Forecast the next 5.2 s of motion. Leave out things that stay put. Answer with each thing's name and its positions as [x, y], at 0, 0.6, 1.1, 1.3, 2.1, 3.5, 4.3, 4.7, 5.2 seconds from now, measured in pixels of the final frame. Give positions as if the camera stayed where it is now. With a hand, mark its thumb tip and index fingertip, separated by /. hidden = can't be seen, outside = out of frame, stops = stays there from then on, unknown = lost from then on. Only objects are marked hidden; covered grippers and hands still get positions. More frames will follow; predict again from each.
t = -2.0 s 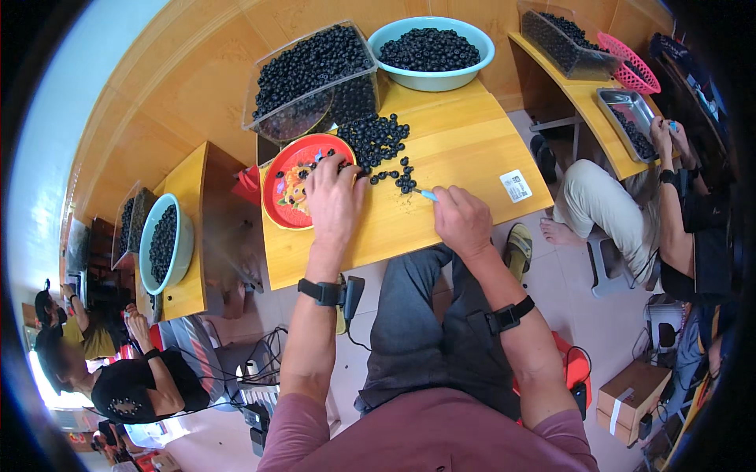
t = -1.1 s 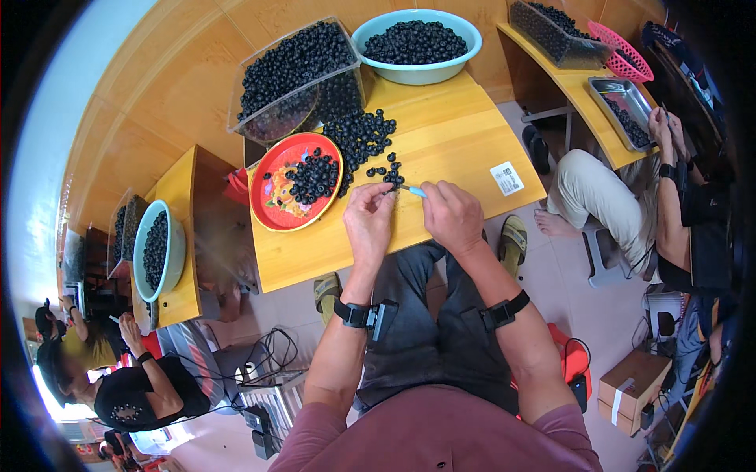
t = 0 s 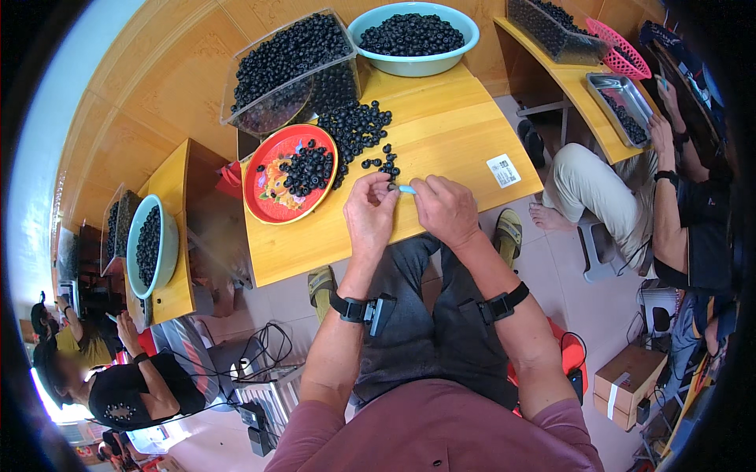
small black bead: [392, 186] [389, 187] [304, 176] hidden hidden hidden hidden hidden hidden
small black bead: [366, 164] [366, 164] [366, 164] [366, 164] hidden [373, 182] [374, 185] [389, 190] [389, 189]
left hand: [395, 191]/[385, 176] [393, 191]/[389, 182] [307, 181]/[302, 174] [312, 175]/[308, 164] [370, 183]/[363, 174] [377, 185]/[366, 180] [376, 191]/[374, 177] [393, 196]/[385, 178] [392, 195]/[384, 178]

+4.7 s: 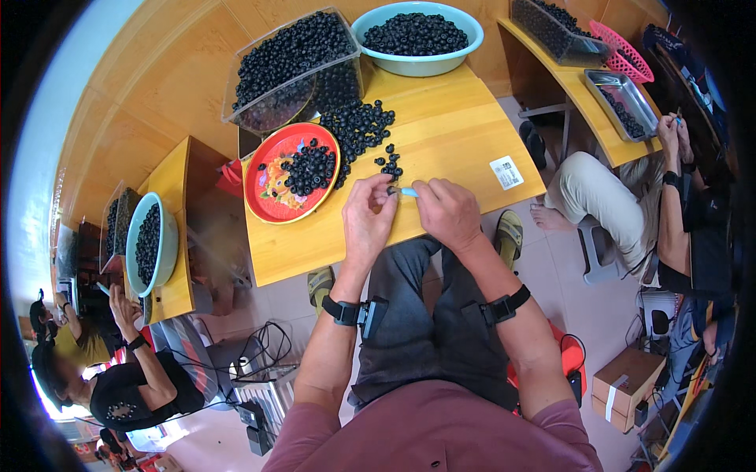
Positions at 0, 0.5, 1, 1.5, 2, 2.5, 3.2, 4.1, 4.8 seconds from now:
small knife with light blue handle: [409, 191] [409, 191] [412, 186] [413, 183] [424, 178] [415, 184] [416, 181] [411, 196] [410, 190]
right hand: [421, 194]/[422, 190] [420, 194]/[422, 192] [422, 192]/[423, 190] [425, 186]/[425, 185] [432, 182]/[433, 180] [426, 185]/[428, 184] [426, 189]/[425, 186] stops

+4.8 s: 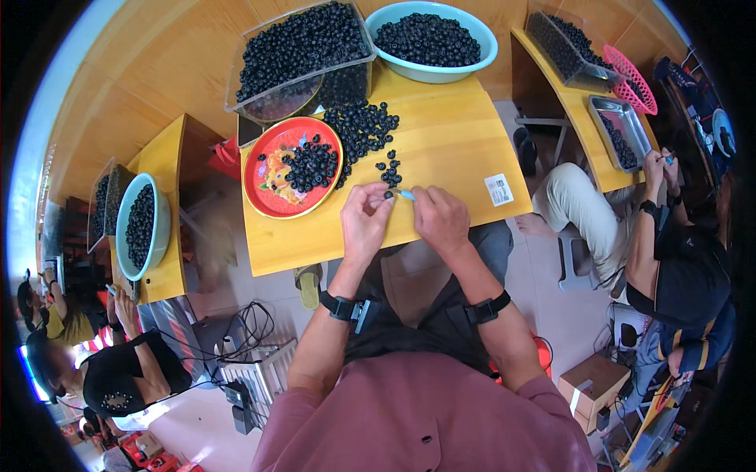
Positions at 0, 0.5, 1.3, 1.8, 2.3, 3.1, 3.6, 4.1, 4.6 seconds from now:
small knife with light blue handle: [406, 195] [420, 185] [413, 185] [420, 181] [405, 197] [405, 193] [407, 192] stops
small black bead: hidden hidden [367, 175] [385, 186] [389, 190] [389, 190] [387, 189] hidden hidden
left hand: [392, 199]/[386, 188] [324, 168]/[324, 155] [367, 180]/[370, 169] [386, 192]/[384, 183] [390, 194]/[384, 182] [390, 196]/[381, 182] [386, 194]/[385, 185] [315, 168]/[312, 155] [383, 183]/[379, 171]
right hand: [419, 200]/[419, 198] [433, 191]/[432, 189] [428, 192]/[429, 190] [424, 188]/[427, 186] [414, 200]/[415, 195] [414, 198]/[416, 196] [418, 196]/[418, 195] stops

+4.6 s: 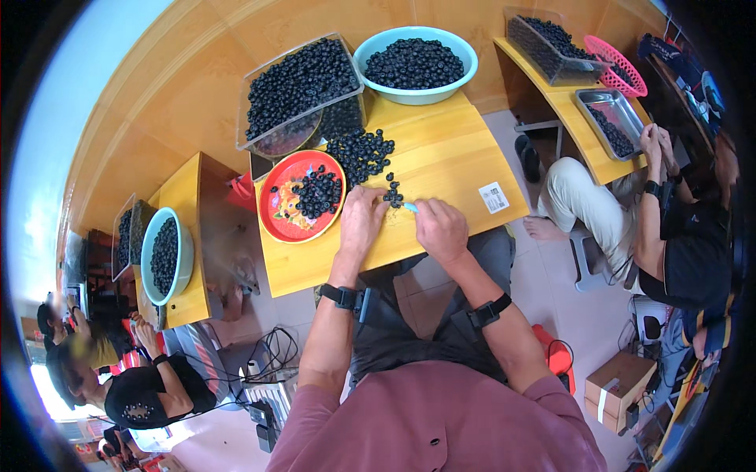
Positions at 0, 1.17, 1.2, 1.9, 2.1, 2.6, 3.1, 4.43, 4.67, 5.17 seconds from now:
left hand: [386, 204]/[381, 193] [394, 211]/[388, 199] [394, 212]/[389, 199] [397, 211]/[388, 201] [395, 211]/[387, 200] [398, 210]/[393, 203] [396, 211]/[390, 205] [393, 210]/[388, 205] [331, 197]/[325, 188] [398, 208]/[388, 201]

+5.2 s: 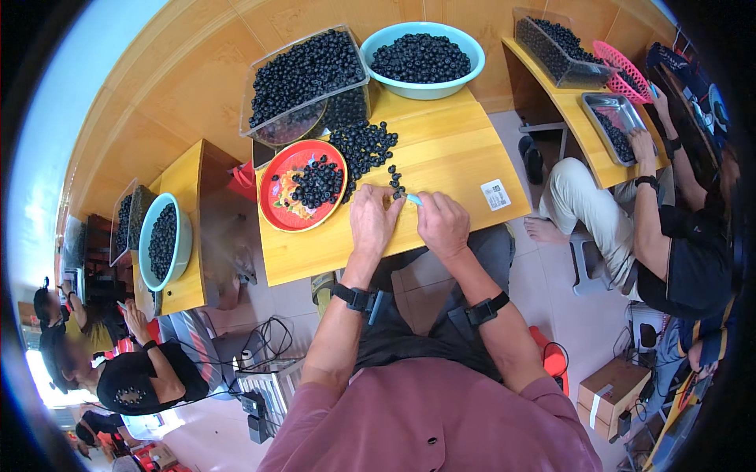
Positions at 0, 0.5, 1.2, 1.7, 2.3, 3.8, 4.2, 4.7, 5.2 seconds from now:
small black bead: [396, 195] [392, 200] [395, 203] [392, 203] [340, 182] hidden hidden hidden hidden
left hand: [400, 201]/[389, 194] [395, 204]/[389, 199] [398, 206]/[391, 194] [396, 207]/[387, 198] [340, 190]/[336, 182] [393, 204]/[393, 194] stops

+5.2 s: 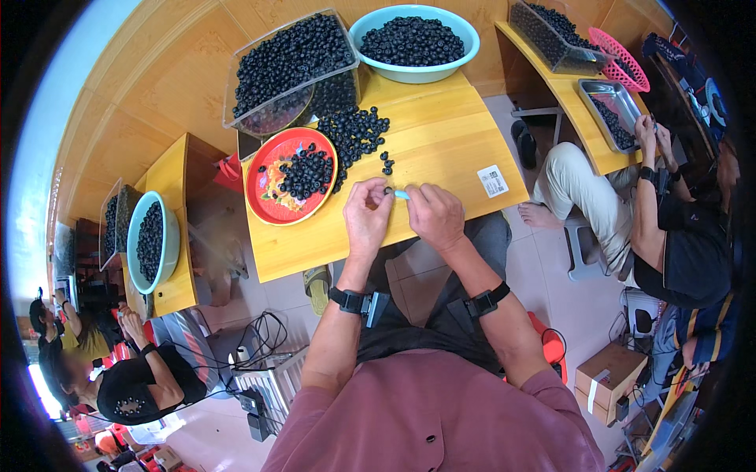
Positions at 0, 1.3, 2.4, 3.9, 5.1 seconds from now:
left hand: [390, 195]/[383, 181] [323, 169]/[320, 156] [385, 190]/[380, 182] stops

